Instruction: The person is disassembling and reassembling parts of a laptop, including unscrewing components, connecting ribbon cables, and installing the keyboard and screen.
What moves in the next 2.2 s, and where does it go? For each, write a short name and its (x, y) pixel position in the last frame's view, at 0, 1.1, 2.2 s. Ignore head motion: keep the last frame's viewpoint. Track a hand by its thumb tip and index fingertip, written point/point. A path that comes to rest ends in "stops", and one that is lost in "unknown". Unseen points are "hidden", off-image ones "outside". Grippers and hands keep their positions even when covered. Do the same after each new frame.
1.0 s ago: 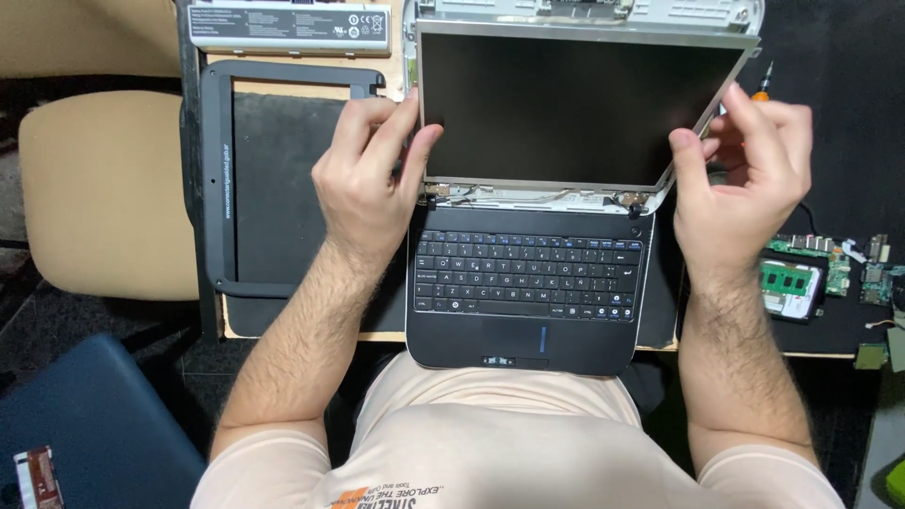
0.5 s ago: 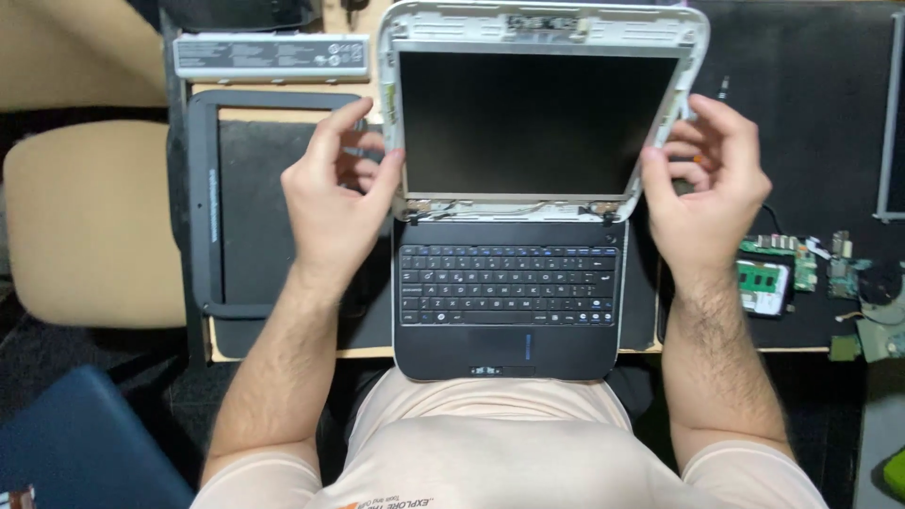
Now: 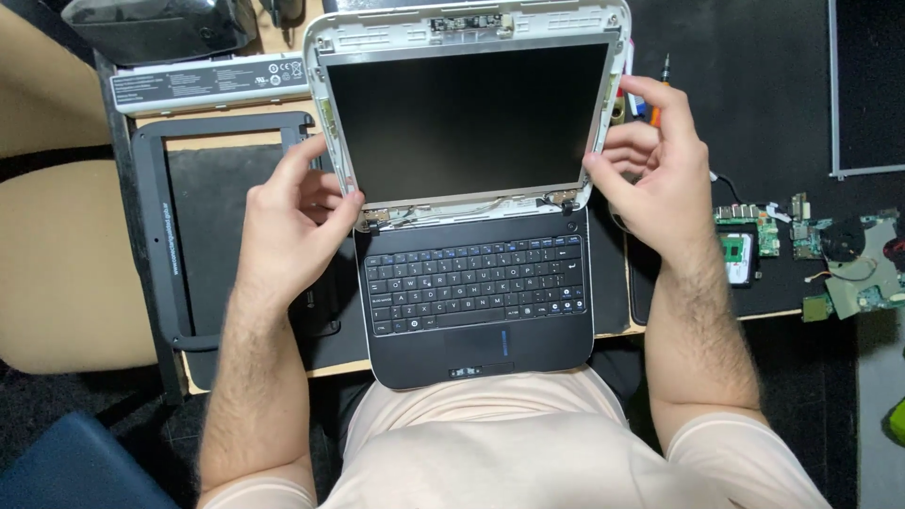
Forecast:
open netbook with black keyboard and white lid: (472, 219) (465, 297) (488, 362)
silver-framed LCD screen panel: (468, 122) (442, 192) (476, 280)
left hand: (353, 195)/(336, 146) (350, 287)/(343, 229) (384, 355)/(369, 323)
right hand: (591, 159)/(617, 87) (570, 242)/(585, 134) (578, 329)/(583, 251)

